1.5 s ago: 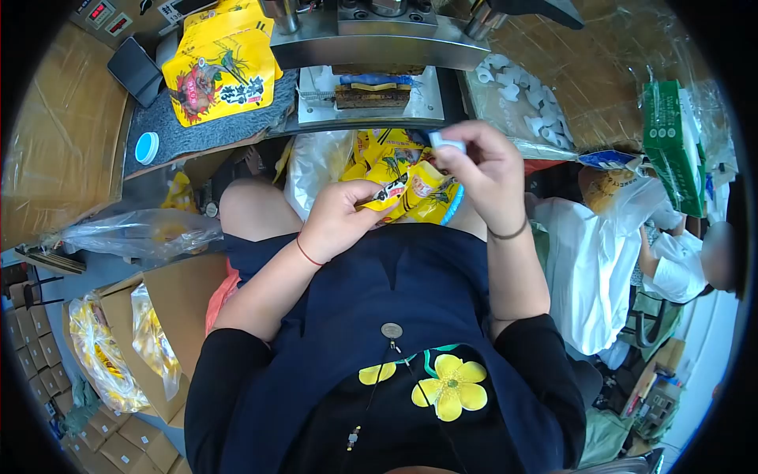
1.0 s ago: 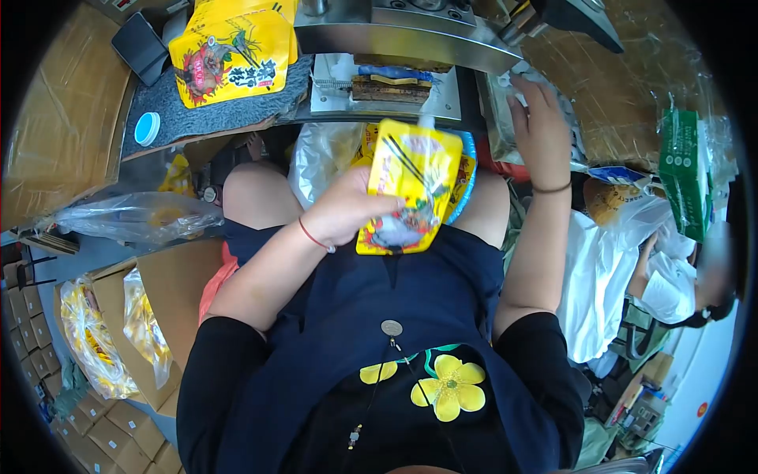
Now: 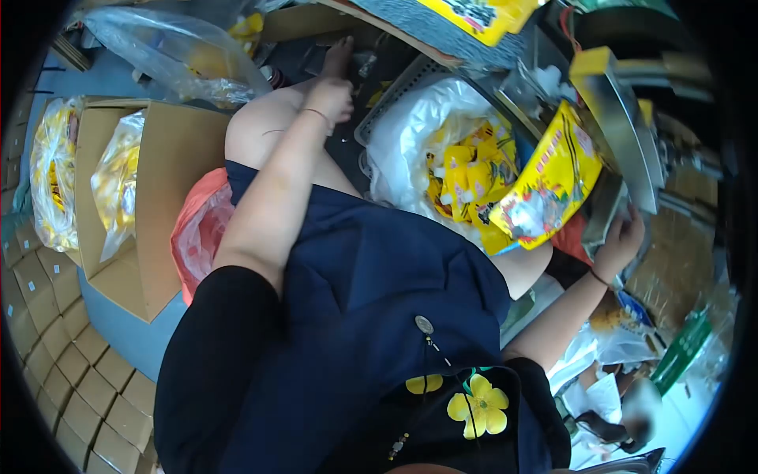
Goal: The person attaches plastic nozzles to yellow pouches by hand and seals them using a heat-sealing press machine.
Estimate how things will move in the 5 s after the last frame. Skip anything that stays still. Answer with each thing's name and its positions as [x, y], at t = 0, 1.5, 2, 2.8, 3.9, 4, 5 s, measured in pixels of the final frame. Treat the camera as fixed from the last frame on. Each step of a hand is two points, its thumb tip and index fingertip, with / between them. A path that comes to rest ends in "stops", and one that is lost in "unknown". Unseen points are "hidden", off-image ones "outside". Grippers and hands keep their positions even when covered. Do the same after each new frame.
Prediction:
yellow pouch with nozzle: hidden hidden [328, 69] [502, 167] stops
yellow printed pouch: [474, 14] [474, 14] [474, 14] [474, 14] [474, 14] [474, 14] outside
translucent plastic bag of pouches: [424, 154] [424, 154] [424, 154] [445, 143] [452, 156] [446, 150] [599, 268]
left hand: [349, 88]/[351, 90] [367, 63]/[362, 67] [335, 43]/[331, 43] [427, 172]/[442, 144] [462, 148]/[483, 122] [456, 117]/[463, 85] outside
right hand: [622, 213]/[630, 204] [615, 218]/[617, 216] [627, 218]/[631, 211] [628, 232]/[633, 227] [626, 229]/[632, 225] [626, 232]/[632, 226] [631, 234]/[638, 226]

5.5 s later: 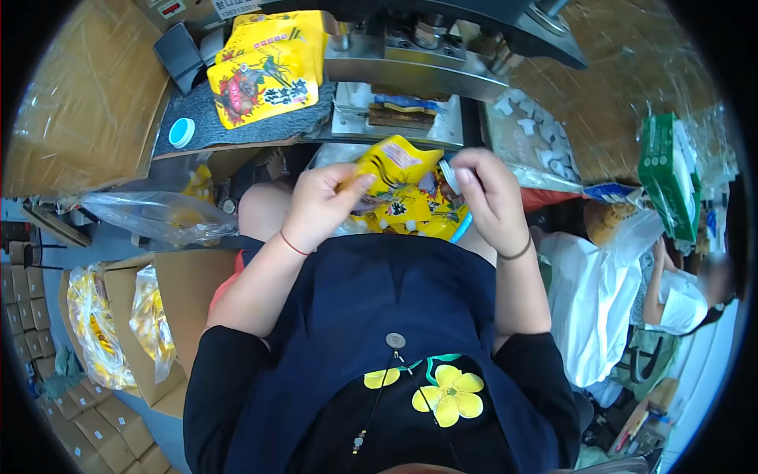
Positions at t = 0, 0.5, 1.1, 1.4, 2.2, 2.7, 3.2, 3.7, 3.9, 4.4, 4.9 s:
yellow printed pouch: [393, 166] [434, 224] [400, 164] [400, 164] hidden hidden hidden hidden hidden hidden hidden
yellow printed pouch: [264, 85] [264, 85] [264, 85] [289, 133] [411, 201] [399, 162] [399, 162] hidden hidden hidden hidden
yellow printed pouch: hidden hidden hidden [263, 89] [263, 89] [265, 87] [388, 164] [435, 223] [432, 221] [408, 175] [395, 161]
white plastic nozzle: [449, 175] [461, 164] hidden hidden hidden hidden hidden hidden hidden hidden hidden
white plastic nozzle: hidden hidden hidden [533, 128] [429, 137] hidden hidden hidden hidden hidden hidden
white plastic nozzle: hidden hidden hidden hidden hidden hidden [439, 143] [467, 163] [458, 161] [418, 105] [418, 131]
left hand: [369, 179]/[373, 178] [426, 230]/[436, 223] [352, 122]/[342, 115] [298, 149]/[296, 125] [407, 209]/[418, 197] [298, 88]/[266, 64] [370, 182]/[360, 179] [431, 231]/[438, 225] [434, 231]/[438, 227] [404, 187]/[414, 171] [386, 187]/[392, 178]
right hand: [462, 170]/[459, 163] [470, 158]/[460, 148] [514, 132]/[516, 125] [522, 137]/[525, 129] [525, 142]/[534, 133] [515, 134]/[517, 126] [439, 142]/[441, 137] [467, 152]/[470, 151] [462, 159]/[464, 156] [520, 148]/[522, 136] [514, 139]/[519, 129]

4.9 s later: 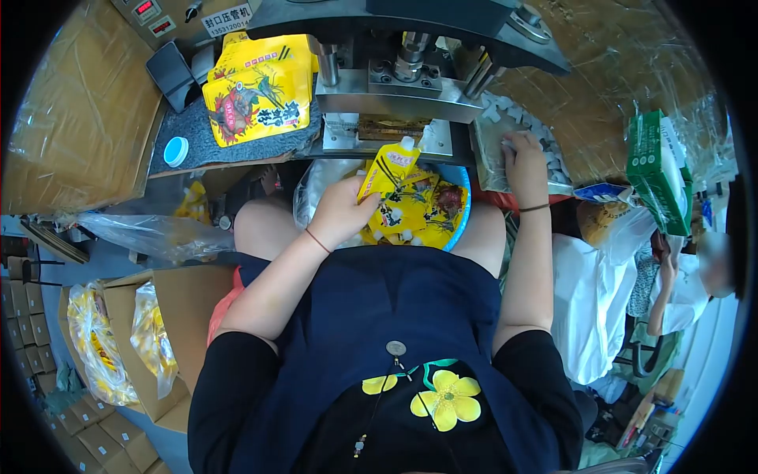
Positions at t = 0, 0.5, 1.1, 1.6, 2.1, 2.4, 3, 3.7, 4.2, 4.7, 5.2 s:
yellow printed pouch: [386, 173] [415, 224] [423, 247] [426, 256] [424, 260] [419, 250] [406, 177] [422, 197] stops
white plastic nozzle: [407, 143] [448, 179] [451, 191] [457, 208] [464, 204] [444, 186] hidden hidden hidden hidden hidden
left hand: [377, 200]/[383, 191] [411, 243]/[420, 234] [411, 263]/[426, 249] [415, 272]/[429, 261] [416, 276]/[429, 265] [412, 262]/[423, 250] [358, 168]/[362, 159] [176, 227]/[171, 228] [212, 249]/[208, 249] [205, 250]/[201, 250] [206, 262]/[202, 251]
right hand: [503, 146]/[507, 135] [445, 185]/[438, 164] [477, 192]/[466, 179] [490, 185]/[485, 190] [470, 198]/[463, 187] [504, 148]/[505, 129] [499, 145]/[506, 127] [504, 140]/[512, 128] [508, 144]/[517, 141] [502, 141]/[511, 129] [524, 162]/[527, 155]

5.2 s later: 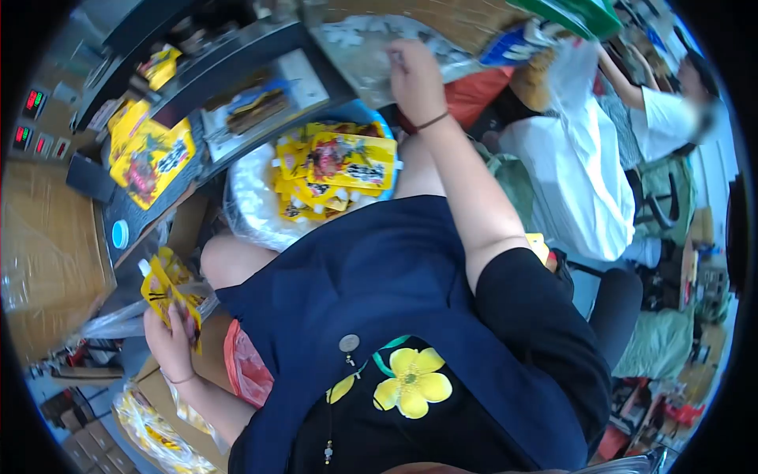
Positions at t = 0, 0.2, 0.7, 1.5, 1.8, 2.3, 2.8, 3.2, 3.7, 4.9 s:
yellow pouch with nozzle: [169, 299] [257, 244] [319, 166] [314, 170] [314, 170] [314, 170] [314, 170] [314, 170] hidden hidden
yellow printed pouch: [152, 164] [152, 164] [152, 164] [152, 164] [152, 164] [152, 164] [148, 163] [225, 159] [311, 188] [254, 149]
yellow printed pouch: hidden hidden hidden hidden hidden hidden hidden [149, 163] [149, 163] [236, 181]
yellow printed pouch: [537, 248] [537, 248] [537, 248] [523, 274] [510, 283] [240, 391] hidden hidden hidden hidden
white plastic nozzle: hidden hidden hidden hidden hidden [406, 165] [347, 167] [323, 151] [281, 124] hidden
left hand: [172, 308]/[167, 301] [263, 253]/[260, 249] [337, 202]/[341, 182] [320, 242]/[322, 226] [273, 252]/[271, 240] [176, 319]/[148, 287] [159, 168]/[128, 151] [200, 189]/[203, 185] [296, 199]/[309, 188] [223, 190]/[226, 190]
right hand: [392, 60]/[388, 52] [408, 133]/[403, 127] [506, 230]/[505, 227] [524, 244]/[527, 240] [514, 225]/[516, 215] [409, 169]/[398, 153] [348, 169]/[342, 161] [308, 151]/[310, 149] [272, 119]/[273, 117] [290, 120]/[282, 110]

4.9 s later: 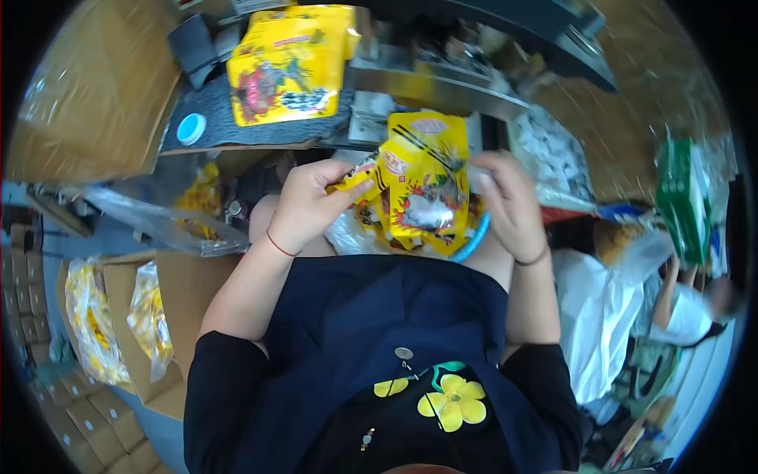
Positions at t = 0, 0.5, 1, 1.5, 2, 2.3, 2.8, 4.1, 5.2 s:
yellow printed pouch: [370, 178] [450, 235] [419, 171] [419, 171] hidden hidden hidden hidden hidden
yellow printed pouch: [284, 85] [284, 85] [284, 85] [353, 152] [421, 214] [441, 240] [446, 244] [440, 151] hidden
yellow printed pouch: hidden hidden hidden [288, 88] [288, 88] [288, 88] [288, 88] [404, 189] [419, 173]
yellow printed pouch: hidden hidden hidden hidden hidden hidden hidden [289, 91] [306, 128]
white plastic nozzle: hidden hidden hidden hidden [545, 143] [465, 186] [481, 198] hidden hidden
left hand: [362, 183]/[359, 181] [439, 245]/[450, 234] [379, 131]/[372, 112] [325, 168]/[325, 158] [405, 225]/[402, 225] [432, 237]/[442, 240] [439, 237]/[448, 240] [389, 202]/[385, 197] [317, 147]/[317, 127]
right hand: [479, 180]/[477, 165] [508, 164]/[503, 153] [525, 159]/[525, 131] [523, 149]/[526, 138] [545, 150]/[544, 146] [478, 183]/[465, 170] [490, 194]/[476, 189] [464, 164]/[465, 152] [530, 154]/[532, 140]

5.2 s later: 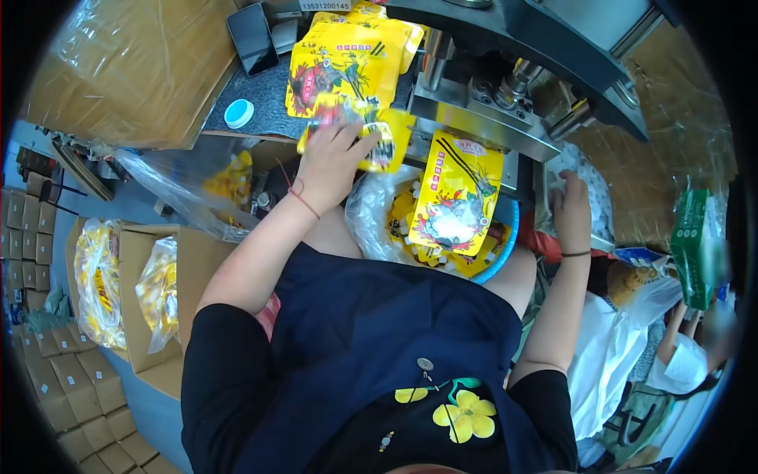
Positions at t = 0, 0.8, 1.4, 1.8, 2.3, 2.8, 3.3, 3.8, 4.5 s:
yellow printed pouch: [358, 133] [471, 251] [456, 194] [456, 194] [456, 194] [426, 195] hidden hidden hidden
yellow printed pouch: [340, 78] [340, 78] [341, 90] [336, 98] [355, 100] stops
white plastic nozzle: hidden [501, 195] [489, 187] [482, 181] [472, 174] hidden hidden hidden hidden
translucent plastic bag of pouches: [381, 218] [381, 218] [381, 218] [381, 218] [381, 218] [404, 237] [429, 222] [426, 225] [434, 239]
blue plastic basin: [441, 225] [441, 225] [441, 225] [441, 225] [441, 225] [441, 225] [439, 226] [441, 231] [459, 250]
left hand: [365, 153]/[368, 134] [463, 268]/[476, 255] [360, 119]/[358, 84] [313, 124]/[325, 98] [357, 197]/[340, 185] [379, 215]/[377, 232] [457, 271]/[451, 280] [400, 250]/[402, 253] [454, 284]/[465, 261]
right hand: [561, 189]/[564, 176] [539, 189]/[537, 179] [560, 186]/[562, 174] [568, 179]/[574, 170] [522, 266]/[525, 265] [440, 227]/[450, 211] [515, 233]/[508, 235] [510, 238]/[503, 234] [446, 282]/[451, 277]

